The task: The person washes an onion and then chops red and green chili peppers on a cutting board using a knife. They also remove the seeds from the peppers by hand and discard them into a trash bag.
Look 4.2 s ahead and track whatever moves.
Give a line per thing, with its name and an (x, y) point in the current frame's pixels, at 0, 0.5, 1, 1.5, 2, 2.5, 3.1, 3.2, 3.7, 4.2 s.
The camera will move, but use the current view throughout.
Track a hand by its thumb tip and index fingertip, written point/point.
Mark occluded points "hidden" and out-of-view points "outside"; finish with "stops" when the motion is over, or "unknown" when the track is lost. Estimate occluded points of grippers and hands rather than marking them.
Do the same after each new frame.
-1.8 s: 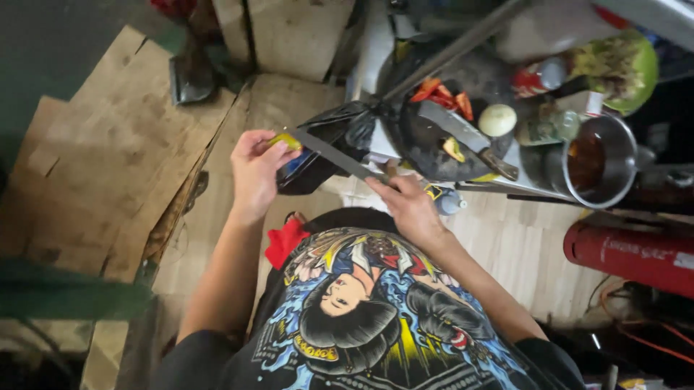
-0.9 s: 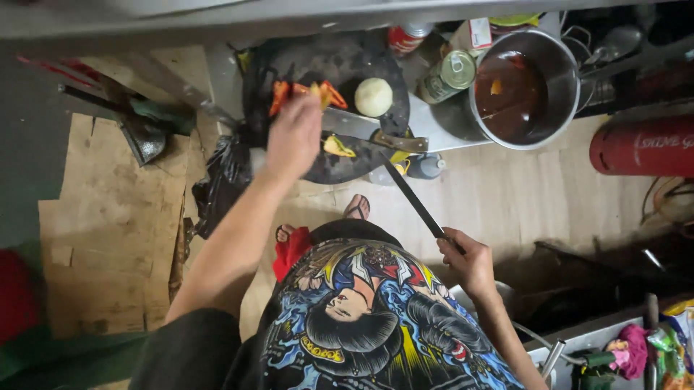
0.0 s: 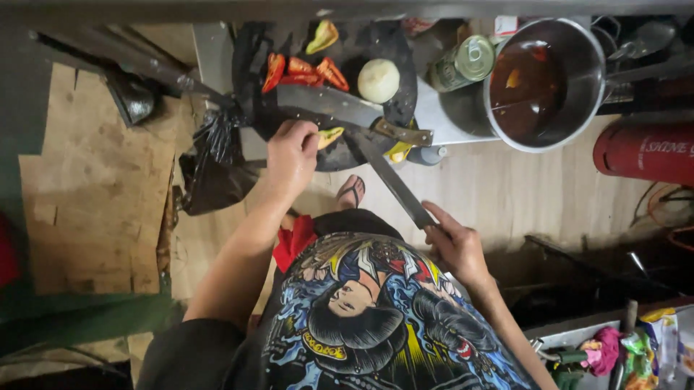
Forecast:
long kitchen knife: (397, 188) (370, 186) (358, 191) (349, 192) (347, 191) (336, 194) stops
yellow-green pepper half: (329, 136) (324, 136) (324, 137) (314, 136) (303, 144) (292, 153) (294, 145) stops
left hand: (316, 133)/(316, 130) (311, 144)/(314, 137) (309, 145)/(314, 140) (304, 150)/(306, 146) (304, 135)/(311, 120) (286, 148)/(291, 142) (287, 143)/(286, 138) (287, 142)/(286, 138) (288, 144)/(287, 143) (292, 153)/(293, 146)
right hand: (431, 230)/(425, 209) (405, 223)/(396, 200) (391, 228)/(383, 207) (378, 230)/(372, 209) (381, 228)/(372, 200) (366, 225)/(359, 202) (385, 235)/(370, 215) (385, 234)/(369, 214) (386, 232)/(368, 212) (374, 235)/(367, 211)

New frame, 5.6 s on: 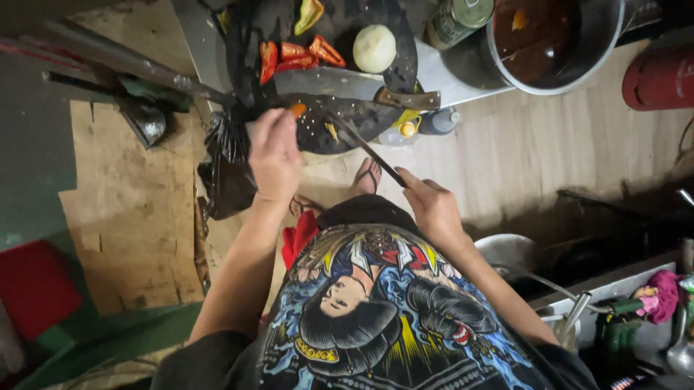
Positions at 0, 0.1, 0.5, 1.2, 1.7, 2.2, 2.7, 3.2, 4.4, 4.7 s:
long kitchen knife: (374, 155) (381, 150) (394, 141) (436, 97) (415, 68) (419, 60) (392, 135) (387, 152) (374, 157) (367, 163)
yellow-green pepper half: (296, 109) (288, 100) (295, 19) hidden hidden hidden (287, 17) stops
red pepper half: (327, 51) (327, 51) (327, 51) (327, 51) (327, 51) (319, 81) (309, 112) (320, 112) stops
peeled white onion: (374, 49) (374, 49) (374, 49) (384, 50) (387, 38) stops
wooden-handled cleaver: (358, 88) (358, 88) (358, 88) (358, 88) (360, 84) (362, 74) stops
left hand: (288, 128)/(289, 115) (281, 109)/(279, 96) (279, 18)/(281, 28) (383, 65)/(379, 36) (352, 56)/(345, 42) (321, 46)/(320, 55) (310, 126)/(301, 104) (320, 127)/(316, 111) (312, 125)/(313, 117) (312, 126)/(313, 118)
right hand: (406, 195)/(399, 173) (416, 193)/(408, 172) (435, 178)/(433, 161) (442, 120)/(451, 102) (416, 103)/(430, 77) (419, 89)/(430, 64) (422, 176)/(423, 154) (419, 200)/(416, 167) (407, 194)/(400, 167) (400, 200)/(391, 173)

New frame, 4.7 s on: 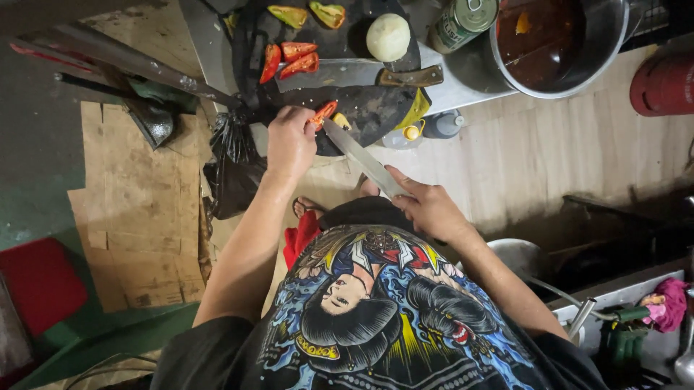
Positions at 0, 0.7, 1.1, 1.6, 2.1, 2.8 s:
long kitchen knife: (367, 161) (363, 156) (361, 147) (363, 139) (346, 150) (363, 155)
red pepper half: (323, 114) (323, 101) (314, 115) (301, 113) (302, 116) (314, 118)
left hand: (313, 125)/(315, 117) (325, 107)/(328, 100) (313, 109)/(314, 105) (294, 110)/(294, 104) (291, 120)/(293, 106) (300, 123)/(302, 116)
right hand: (399, 199)/(391, 172) (405, 189)/(389, 164) (408, 186)/(393, 159) (412, 186)/(397, 160) (402, 187)/(379, 164) (418, 194)/(389, 170)

